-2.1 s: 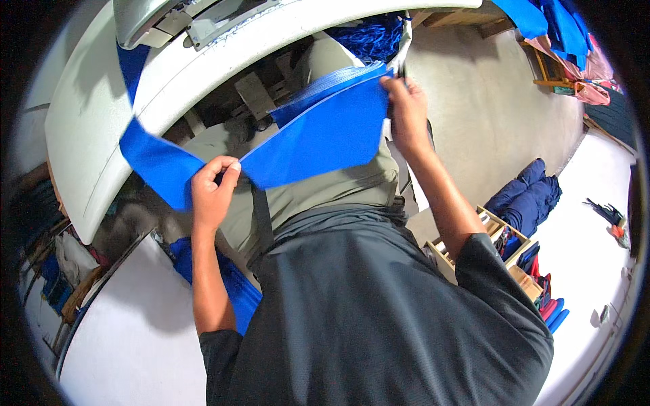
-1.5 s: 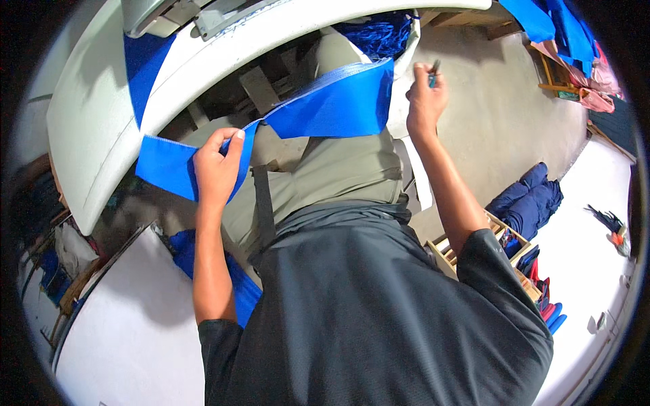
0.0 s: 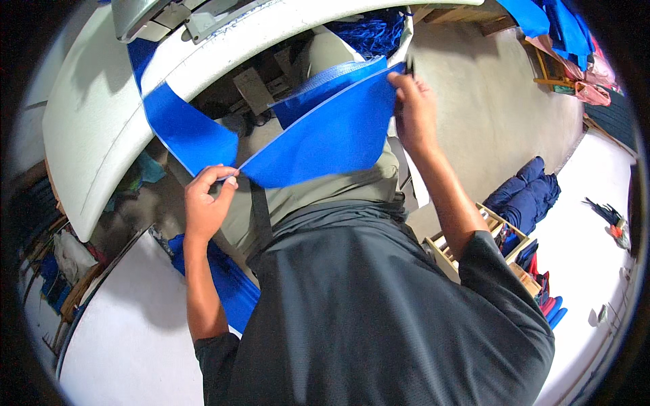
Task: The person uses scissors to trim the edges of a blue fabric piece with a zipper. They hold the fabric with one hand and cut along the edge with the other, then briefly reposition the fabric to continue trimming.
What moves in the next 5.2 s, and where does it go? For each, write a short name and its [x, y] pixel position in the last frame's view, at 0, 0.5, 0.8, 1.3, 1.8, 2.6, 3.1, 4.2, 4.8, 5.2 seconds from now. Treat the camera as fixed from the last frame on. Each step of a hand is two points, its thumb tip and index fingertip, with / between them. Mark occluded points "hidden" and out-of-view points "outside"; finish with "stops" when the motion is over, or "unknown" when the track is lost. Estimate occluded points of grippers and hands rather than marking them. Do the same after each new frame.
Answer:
small thread snips with teal handle: [410, 69] [402, 69] [397, 74] [278, 135] [271, 135] [414, 62] hidden [281, 146] [412, 65] [354, 90]
blue fabric piece: [327, 140] [332, 105] [331, 105] [334, 105] [334, 105] hidden hidden hidden hidden hidden
blue fabric piece: [190, 134] [194, 125] [194, 126] [199, 130] [199, 136] [334, 106] [326, 108] [326, 108] hidden hidden
blue fabric piece: hidden [147, 62] [147, 62] [147, 62] [147, 62] [204, 128] [207, 126] [211, 126] [338, 105] [331, 106]
blue fabric piece: hidden hidden hidden hidden hidden [131, 85] [131, 85] [131, 85] [176, 174] [174, 171]
left hand: [229, 178]/[229, 170] [231, 139]/[229, 137] [234, 140]/[231, 140] [237, 146]/[235, 147] [242, 149]/[241, 151] [226, 143]/[224, 142] [235, 142]/[232, 142] [235, 144]/[244, 147] [231, 134]/[229, 134] [235, 134]/[232, 134]
right hand: [393, 75]/[394, 83] [387, 68]/[389, 76] [385, 67]/[388, 72] [281, 128]/[283, 154] [268, 130]/[272, 149] [398, 64]/[400, 72] [386, 77]/[371, 88] [264, 158]/[271, 162] [394, 67]/[395, 72] [392, 78]/[376, 92]

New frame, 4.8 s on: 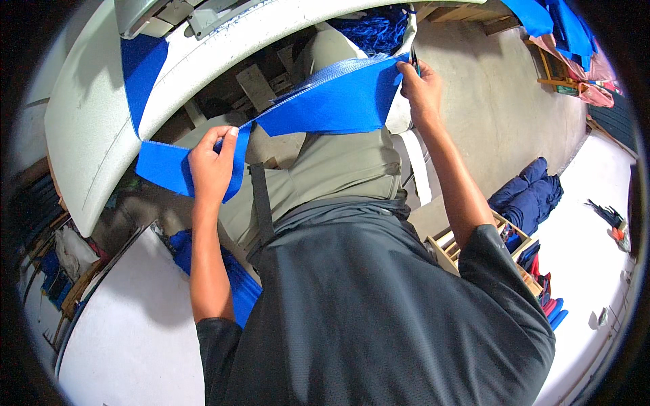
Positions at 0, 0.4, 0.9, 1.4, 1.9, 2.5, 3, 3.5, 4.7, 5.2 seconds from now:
small thread snips with teal handle: [415, 63] [357, 87] [272, 134] [276, 132] [343, 118] [408, 67] [282, 134] [267, 129] [424, 69] [268, 132]
blue fabric piece: [178, 170] [176, 167] [180, 168] [181, 168] [277, 160] [333, 101] [334, 102] [334, 102] hidden hidden
blue fabric piece: [141, 73] [141, 73] [141, 73] [141, 73] [172, 93] [192, 125] [193, 130] [192, 131] [334, 103] [334, 103]
blue fabric piece: hidden hidden hidden hidden hidden [145, 61] [145, 61] [145, 61] [205, 119] [207, 126]
left hand: [233, 131]/[231, 130] [237, 130]/[234, 130] [240, 134]/[239, 134] [241, 136]/[240, 136] [230, 168]/[230, 160] [230, 135]/[227, 132] [235, 140]/[233, 140] [238, 144]/[236, 144] [236, 136]/[233, 134] [235, 143]/[233, 143]
right hand: [397, 64]/[398, 70] [394, 75]/[379, 89] [272, 124]/[274, 147] [272, 127]/[277, 144] [322, 122]/[330, 130] [393, 66]/[397, 69] [282, 127]/[285, 150] [265, 124]/[267, 145] [404, 60]/[403, 66] [269, 127]/[275, 147]

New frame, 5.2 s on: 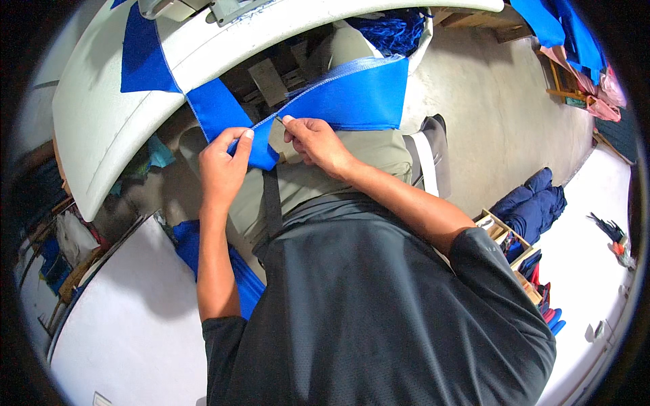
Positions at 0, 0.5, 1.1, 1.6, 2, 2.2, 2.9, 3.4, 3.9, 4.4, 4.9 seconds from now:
small thread snips with teal handle: [283, 124] [281, 131] [442, 66] [448, 74] [286, 128] [284, 129] [300, 125] [438, 67] [443, 73] [281, 126] [290, 130]
blue fabric piece: [223, 114] [225, 115] [362, 111] [354, 98] [354, 98] [354, 98] [354, 98] hidden hidden hidden hidden
blue fabric piece: [145, 59] [145, 59] [181, 162] [184, 154] [188, 154] [188, 155] [206, 153] [356, 100] stops
blue fabric piece: hidden hidden [132, 69] [132, 69] [132, 69] [132, 69] [132, 69] [195, 161] [193, 153] [193, 154] [198, 155]
left hand: [249, 133]/[247, 133] [249, 137]/[248, 139] [241, 146]/[239, 147] [247, 124]/[244, 124] [250, 132]/[247, 133] [252, 133]/[250, 133] [269, 130]/[269, 133] [244, 132]/[243, 132] [254, 122]/[251, 123] [256, 128]/[255, 129] [264, 128]/[265, 130]
right hand: [285, 119]/[288, 140] [276, 128]/[281, 143] [425, 69]/[421, 73] [439, 66]/[431, 71] [289, 120]/[292, 143] [284, 119]/[287, 143] [282, 134]/[289, 144] [422, 65]/[422, 72] [427, 63]/[421, 72] [281, 117]/[284, 141] [274, 138]/[280, 148]

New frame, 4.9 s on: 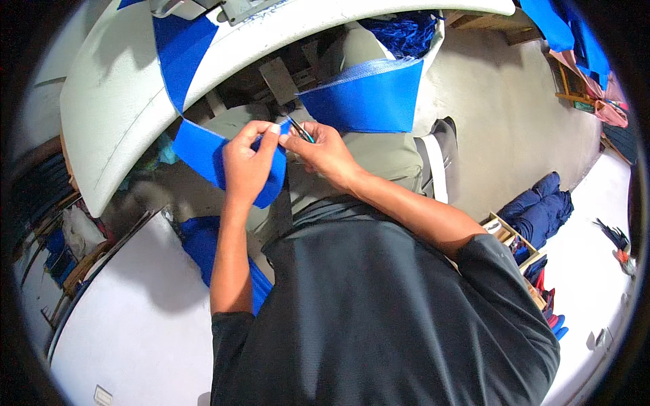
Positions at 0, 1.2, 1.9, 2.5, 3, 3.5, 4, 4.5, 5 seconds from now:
small thread snips with teal handle: [301, 130] [452, 75] [294, 126] [330, 139] [440, 71] [485, 119] [534, 383] [368, 186] [306, 131]
blue fabric piece: [208, 155] [365, 100] [365, 100] [365, 100] hidden hidden hidden hidden hidden
blue fabric piece: [183, 53] [220, 106] [228, 112] [284, 150] [362, 101] stops
blue fabric piece: hidden [147, 54] [147, 54] [167, 87] [196, 158] [198, 155] [202, 159] stops
left hand: [275, 128]/[275, 130] [260, 125]/[257, 122] [267, 133]/[264, 134] [254, 135]/[262, 140] [252, 121]/[248, 124] [261, 126]/[257, 128] [264, 131]/[262, 133] stops
right hand: [285, 138]/[290, 148] [435, 68]/[434, 74] [292, 117]/[296, 139] [310, 146]/[315, 149] [425, 68]/[426, 77] [484, 108]/[448, 116] [559, 350]/[450, 398] [492, 359]/[395, 359] [305, 119]/[306, 141]

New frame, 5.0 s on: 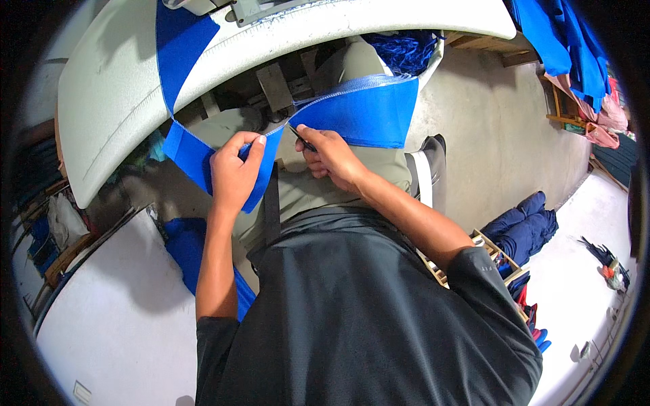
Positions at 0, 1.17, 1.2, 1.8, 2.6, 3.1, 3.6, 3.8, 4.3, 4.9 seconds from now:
small thread snips with teal handle: [302, 139] [452, 86] [451, 85] [427, 107] [295, 130] [351, 148] [436, 89] [450, 93] [294, 130] [303, 135]
blue fabric piece: [196, 160] [372, 123] [373, 117] [364, 111] [364, 111] [364, 111] hidden hidden hidden hidden
blue fabric piece: [181, 49] [230, 119] [230, 118] [233, 104] [236, 111] [294, 158] [361, 113] stops
blue fabric piece: hidden [171, 42] [171, 42] [171, 42] [171, 42] [172, 89] [192, 141] [193, 142] [201, 147] [206, 149]
left hand: [262, 140]/[259, 142] [245, 153]/[244, 149] [242, 147]/[241, 144] [253, 130]/[250, 128] [261, 138]/[258, 138] [245, 142]/[252, 145] [256, 122]/[253, 121] [261, 124]/[257, 123] [264, 131]/[263, 130] [269, 133]/[269, 135]
right hand: [301, 127]/[301, 149] [434, 89]/[431, 94] [437, 86]/[434, 93] [409, 96]/[404, 107] [296, 125]/[293, 146] [328, 146]/[331, 150] [421, 85]/[421, 94] [439, 82]/[435, 91] [298, 128]/[299, 150] [291, 134]/[291, 148]

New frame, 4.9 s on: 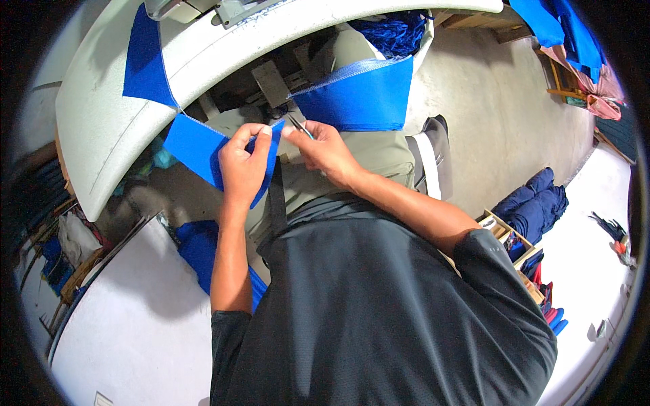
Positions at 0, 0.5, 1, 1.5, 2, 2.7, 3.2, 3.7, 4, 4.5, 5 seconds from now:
small thread snips with teal handle: [301, 128] [430, 69] [440, 78] [291, 124] [298, 126] [434, 68] [428, 78] [289, 129] [289, 121] [361, 109] [432, 71]
blue fabric piece: [205, 150] [350, 115] [357, 100] [357, 100] [357, 100] hidden hidden hidden hidden hidden hidden
blue fabric piece: [145, 66] [188, 143] [193, 147] [199, 153] [201, 154] [357, 99] [357, 98] [357, 98] [357, 98] [357, 98] hidden
blue fabric piece: hidden [146, 62] [146, 62] [146, 62] [146, 62] [197, 150] [195, 149] [200, 150] [201, 151] [300, 149] [359, 98]
blue fabric piece: hidden hidden hidden hidden hidden [145, 68] [145, 68] [145, 68] [145, 68] [165, 99] [195, 146]
left hand: [267, 130]/[267, 131] [249, 149]/[249, 148] [254, 126]/[251, 124] [258, 134]/[257, 134] [265, 133]/[265, 133] [248, 130]/[247, 131] [256, 123]/[255, 125] [261, 128]/[261, 130] [263, 130]/[262, 133] [253, 132]/[260, 135] [251, 123]/[249, 124]
right hand: [288, 128]/[289, 142] [414, 75]/[412, 80] [429, 69]/[424, 81] [295, 120]/[298, 141] [299, 122]/[300, 145] [418, 69]/[418, 76] [417, 75]/[410, 86] [287, 117]/[291, 140] [290, 115]/[291, 139] [339, 107]/[341, 115] [415, 69]/[416, 77]

